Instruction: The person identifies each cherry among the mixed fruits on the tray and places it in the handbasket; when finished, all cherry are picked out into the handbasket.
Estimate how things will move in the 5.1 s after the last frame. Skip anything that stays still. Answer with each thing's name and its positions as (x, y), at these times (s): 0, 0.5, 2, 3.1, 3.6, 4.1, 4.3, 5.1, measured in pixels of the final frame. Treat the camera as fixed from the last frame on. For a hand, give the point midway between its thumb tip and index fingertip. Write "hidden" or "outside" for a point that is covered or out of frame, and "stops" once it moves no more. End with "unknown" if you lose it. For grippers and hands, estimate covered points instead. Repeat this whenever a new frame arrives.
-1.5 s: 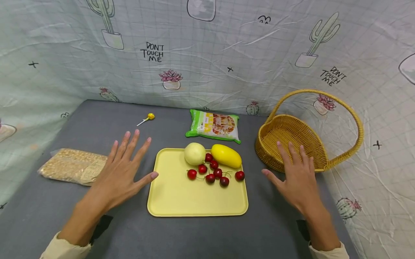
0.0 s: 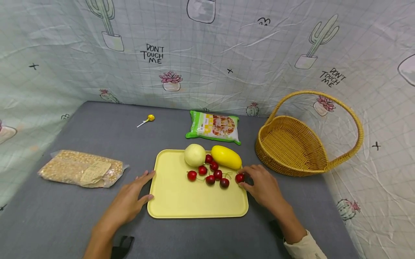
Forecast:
red cherry: (239, 178) (238, 174) (270, 137) (268, 138) (270, 141) stops
right hand: (238, 181) (237, 177) (271, 138) (270, 140) (271, 143) (273, 139) (277, 133) (259, 142)

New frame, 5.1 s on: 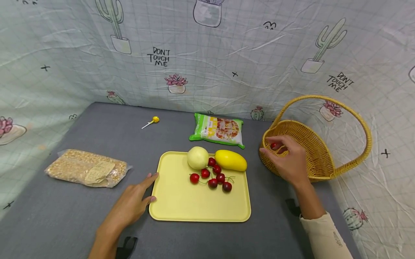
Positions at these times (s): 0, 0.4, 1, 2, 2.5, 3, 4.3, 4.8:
dark red cherry: (227, 187) (227, 187) (227, 187) (224, 191) (221, 190) (229, 174) (273, 139) (282, 133)
right hand: (263, 146) (245, 167) (229, 187) (223, 195) (221, 193) (229, 177) (273, 140) (281, 134)

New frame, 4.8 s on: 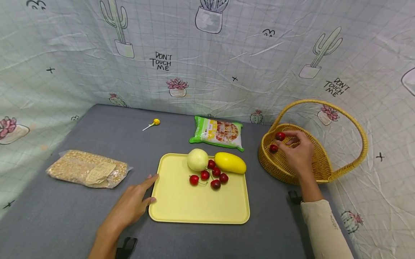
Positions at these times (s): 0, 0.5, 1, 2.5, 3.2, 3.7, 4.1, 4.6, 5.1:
dark red cherry: (280, 136) (283, 134) (282, 141) (279, 145) stops
right hand: (280, 137) (283, 134) (281, 141) (278, 144) (282, 133) (267, 141) (248, 155) (230, 173) (223, 181)

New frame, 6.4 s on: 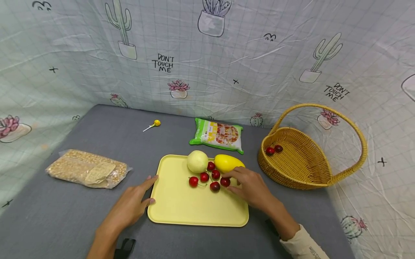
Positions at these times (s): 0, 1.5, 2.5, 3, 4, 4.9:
red cherry: (225, 182) (274, 143) (287, 143) (286, 149) (284, 154) (284, 154)
right hand: (223, 184) (272, 143) (286, 143) (285, 149) (284, 152) (289, 137)

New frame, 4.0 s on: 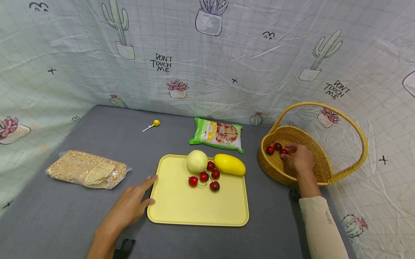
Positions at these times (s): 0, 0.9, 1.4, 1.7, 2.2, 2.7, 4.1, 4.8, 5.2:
dark red cherry: (215, 186) (215, 186) (215, 186) (215, 186) (215, 186) (215, 186) (218, 190) (219, 186) (223, 179)
right hand: (284, 151) (289, 136) (273, 142) (256, 150) (233, 168) (219, 182) (214, 195) (217, 188) (221, 182)

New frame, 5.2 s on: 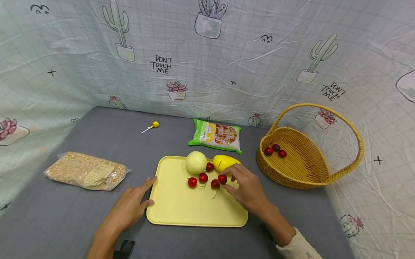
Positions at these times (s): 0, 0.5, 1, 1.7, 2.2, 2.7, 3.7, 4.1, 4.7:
dark red cherry: (222, 179) (236, 167) (256, 155) (279, 148) (277, 150) (276, 155) (274, 156) hidden hidden
right hand: (220, 182) (234, 170) (254, 158) (277, 150) (277, 152) (273, 157) (272, 158) (273, 154) (272, 148)

